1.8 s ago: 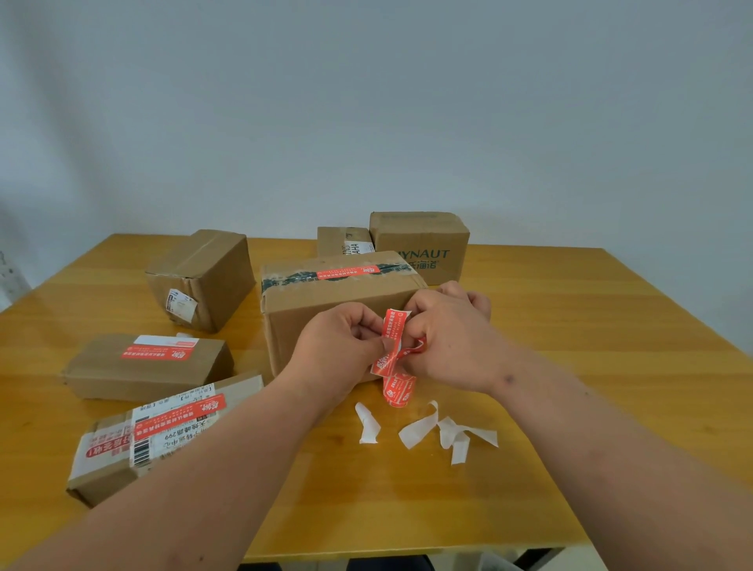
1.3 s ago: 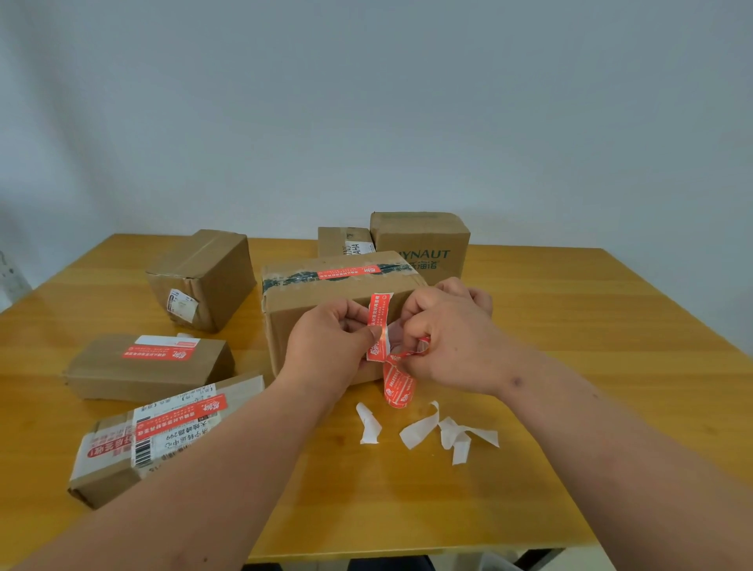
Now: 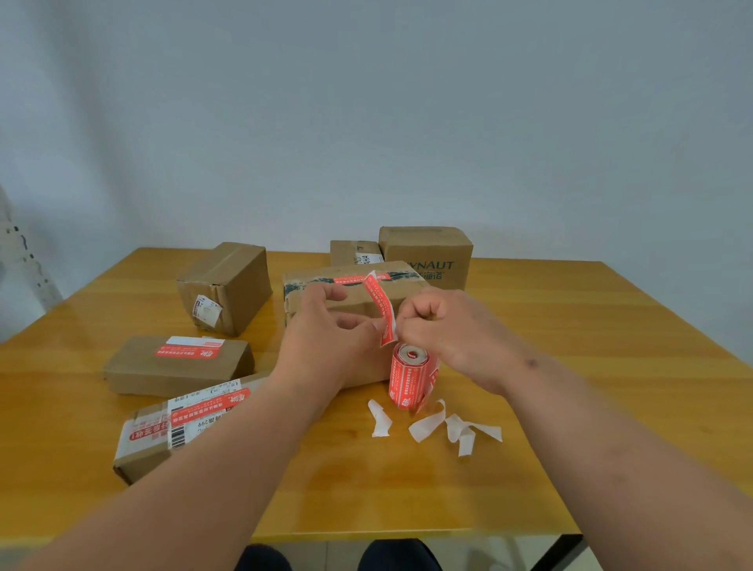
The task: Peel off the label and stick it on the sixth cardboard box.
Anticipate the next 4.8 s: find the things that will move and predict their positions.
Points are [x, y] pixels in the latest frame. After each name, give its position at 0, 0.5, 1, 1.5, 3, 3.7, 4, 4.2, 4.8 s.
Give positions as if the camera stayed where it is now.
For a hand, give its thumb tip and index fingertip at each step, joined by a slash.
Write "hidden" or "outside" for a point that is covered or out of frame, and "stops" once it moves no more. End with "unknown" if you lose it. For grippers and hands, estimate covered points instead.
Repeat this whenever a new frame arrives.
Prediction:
large cardboard box with green-patterned tape: [355, 316] [355, 316] [355, 316] [355, 316] [355, 316] [332, 280] [334, 306] [335, 301] [336, 321]
red label strip: [384, 308] [380, 312] [369, 334] [378, 336] [393, 266] [380, 182] [386, 224] [402, 235] [317, 256]
white backing paper strip: hidden hidden [433, 340] [453, 391] stops
left hand: [386, 316]/[352, 294] [392, 332]/[390, 338] [331, 329]/[339, 335] [356, 342]/[362, 345] [305, 298]/[271, 259] [263, 244]/[262, 277] [260, 242]/[268, 299] [276, 248]/[275, 298] [300, 219]/[303, 251]
right hand: [395, 327]/[403, 339] [389, 331]/[393, 353] [452, 332]/[466, 345] [451, 310]/[443, 316] [425, 265]/[420, 277] [374, 245]/[395, 217] [365, 253]/[398, 251] [382, 239]/[415, 257] [347, 246]/[354, 266]

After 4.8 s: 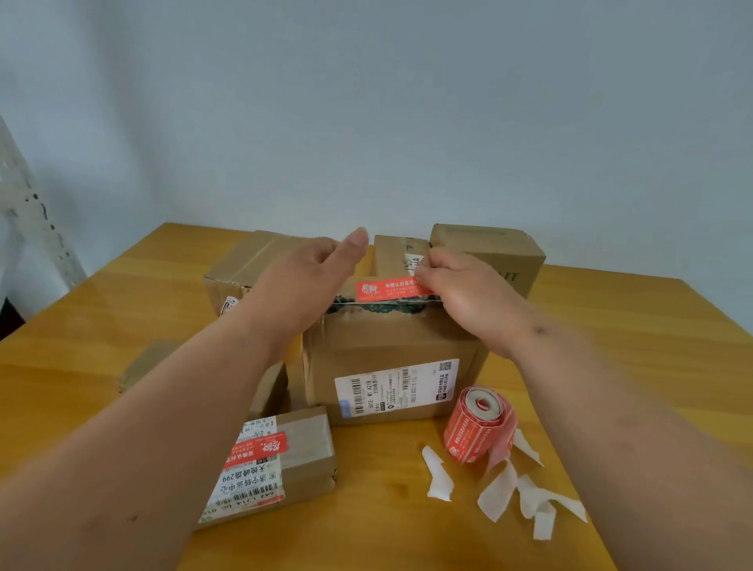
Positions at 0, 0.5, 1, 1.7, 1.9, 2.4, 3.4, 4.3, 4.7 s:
large cardboard box with green-patterned tape: [394, 350] [394, 350] [394, 350] [394, 350] [394, 350] [394, 350] [379, 351] [328, 293] [333, 272]
red label strip: [392, 288] [385, 292] [385, 296] [386, 303] [386, 303] [386, 303] [386, 303] [325, 244] [321, 233]
flat cardboard box with red and white label: [153, 364] [153, 364] [153, 364] [153, 364] [153, 364] [153, 364] [153, 364] [161, 376] [186, 373]
left hand: [365, 229]/[359, 263] [367, 279]/[356, 292] [365, 287]/[358, 292] [342, 286]/[352, 277] [386, 286]/[349, 281] [351, 297]/[348, 268] [336, 333]/[359, 288] [326, 268]/[296, 243] [343, 275]/[338, 238]
right hand: [416, 264]/[422, 288] [404, 274]/[411, 296] [397, 278]/[407, 287] [436, 286]/[430, 253] [404, 279]/[426, 268] [419, 292]/[419, 270] [395, 355]/[414, 290] [338, 297]/[354, 263] [418, 302]/[409, 296]

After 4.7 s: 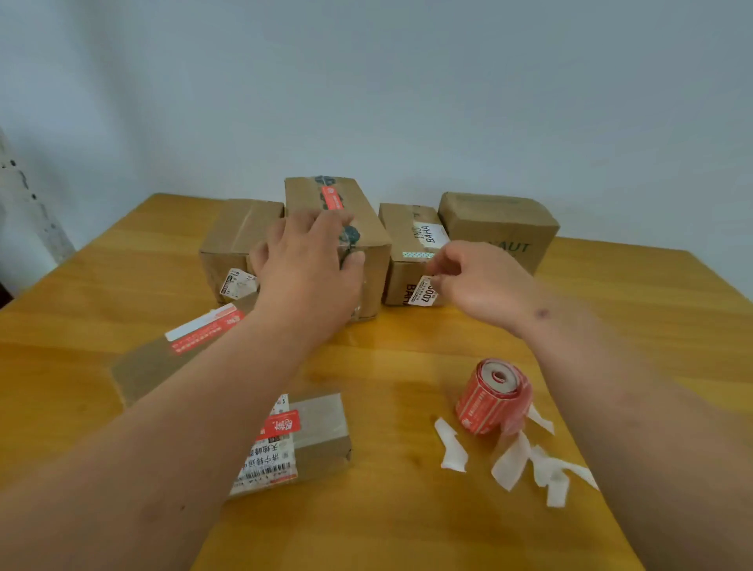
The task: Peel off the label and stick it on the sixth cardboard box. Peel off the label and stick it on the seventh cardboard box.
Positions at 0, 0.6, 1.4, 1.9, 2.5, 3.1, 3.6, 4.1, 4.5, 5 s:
large cardboard box with green-patterned tape: [344, 241] [339, 256] stops
roll of red labels: [493, 397] [500, 399] [504, 395] [502, 405] [498, 401] [499, 404] [494, 411] [503, 421] stops
red label strip: hidden hidden hidden hidden hidden hidden hidden [483, 420] [482, 412] [479, 405]
left hand: [355, 244]/[348, 205] [519, 403]/[502, 357] [520, 426]/[524, 431] [502, 412]/[511, 426] [495, 408]/[501, 431] [486, 398]/[494, 422] [482, 395]/[491, 422] [501, 385]/[514, 359] [500, 385]/[499, 410] [492, 373]/[493, 399]
right hand: [432, 273]/[423, 268] [533, 391]/[493, 351] [519, 421]/[526, 416] [506, 417]/[511, 407] [499, 416]/[497, 413] [502, 409]/[508, 418] [494, 415]/[505, 428] [485, 411]/[496, 406] [483, 409]/[487, 400] [486, 410]/[501, 405]

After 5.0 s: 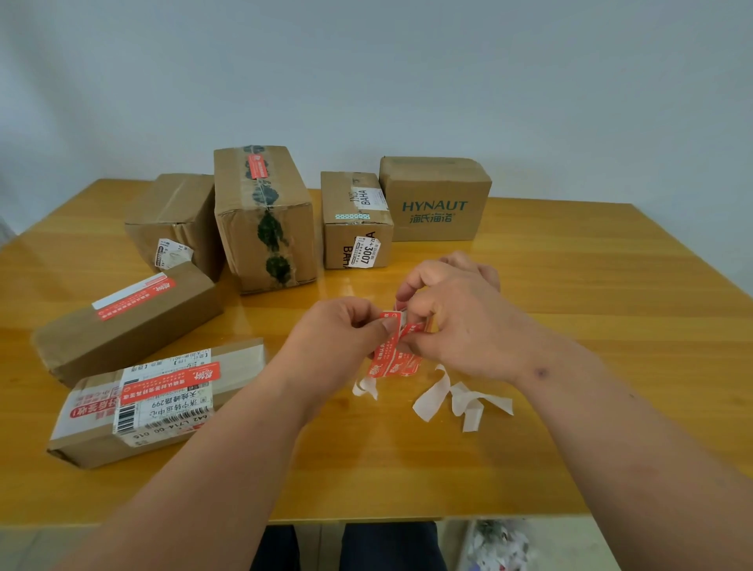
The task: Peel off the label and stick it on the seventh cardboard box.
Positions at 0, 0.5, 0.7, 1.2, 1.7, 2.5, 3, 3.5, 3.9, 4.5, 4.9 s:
red label strip: [386, 341] [387, 334] [386, 332] [392, 326] [387, 322] [374, 308] [360, 304] [357, 339] [340, 344] [331, 339] [323, 339]
left hand: [397, 311]/[398, 334] [401, 316]/[402, 332] [396, 307]/[399, 327] [403, 299]/[407, 314] [399, 309]/[398, 321] [378, 292]/[380, 307] [364, 295]/[368, 304] [366, 323]/[368, 338] [348, 310]/[353, 308] [341, 304]/[347, 300] [329, 299]/[339, 312]
right hand: [392, 345]/[407, 340] [383, 341]/[389, 326] [385, 338]/[391, 326] [384, 348]/[401, 330] [392, 341]/[397, 334] [392, 346]/[397, 340] [381, 324]/[390, 314] [377, 300]/[380, 318] [359, 302]/[362, 322] [341, 292]/[337, 313] [337, 304]/[345, 325]

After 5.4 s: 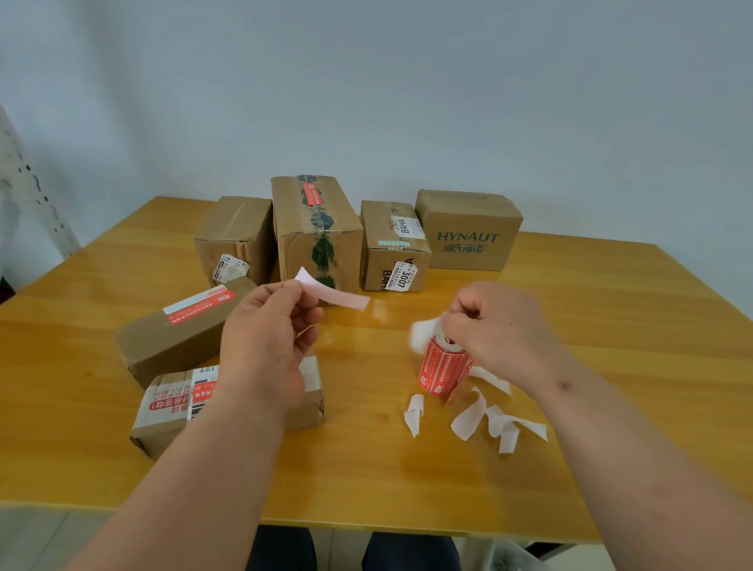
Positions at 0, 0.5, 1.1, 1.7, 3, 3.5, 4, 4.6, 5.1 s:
large cardboard box with green-patterned tape: [316, 238] [316, 238] [316, 238] [316, 238] [329, 229] [350, 267] [341, 256] [313, 207] [313, 207]
plain cardboard box with small white tag: [235, 240] [235, 240] [235, 240] [235, 240] [235, 240] [235, 240] [235, 240] [244, 235] [218, 181]
red label strip: [332, 293] [358, 307] [381, 296] [387, 294] [393, 170] [406, 142] [396, 157] [351, 173] [320, 185]
white backing paper strip: [422, 336] [431, 346] [442, 359] stops
left hand: [299, 287]/[308, 283] [329, 285]/[345, 287] [342, 287]/[367, 270] [377, 282]/[368, 278] [293, 212]/[284, 187] [354, 217]/[322, 183] [335, 229]/[312, 184] [256, 218]/[220, 182] [210, 162]/[183, 162]
right hand: [447, 315]/[456, 335] [403, 318]/[401, 311] [403, 297]/[391, 290] [401, 291]/[402, 293] [402, 182]/[403, 176] [391, 180]/[418, 153] [371, 196]/[407, 165] [332, 184]/[363, 148] [338, 189]/[336, 189]

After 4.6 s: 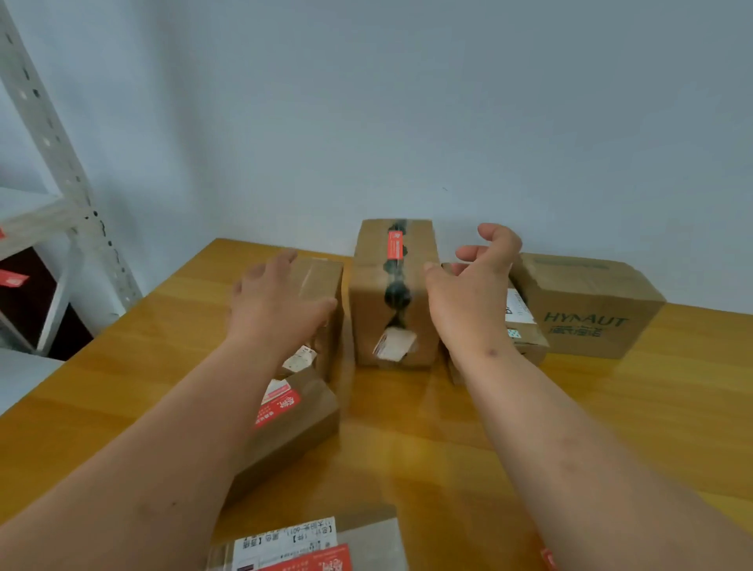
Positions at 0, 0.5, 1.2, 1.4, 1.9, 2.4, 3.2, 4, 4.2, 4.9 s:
plain cardboard box with small white tag: [311, 306] [290, 261] [512, 494] [508, 486] [525, 527] stops
red label strip: [490, 284] [420, 280] [648, 414] [587, 452] [511, 455] [514, 453] [521, 451] [507, 464] stops
left hand: [330, 297]/[290, 249] [289, 249]/[255, 241] [483, 519]/[462, 370] [456, 496]/[451, 367] [456, 396]/[448, 413] [458, 397]/[446, 412] [465, 407]/[444, 410] [447, 385]/[443, 358] [447, 388]/[445, 363] [474, 421]/[428, 362]
right hand: [430, 264]/[475, 223] [444, 280]/[443, 282] [601, 349]/[591, 358] [549, 380]/[547, 397] [486, 389]/[491, 400] [499, 383]/[493, 359] [497, 391]/[491, 365] [511, 390]/[504, 363] [518, 398]/[504, 360] [478, 423]/[497, 367]

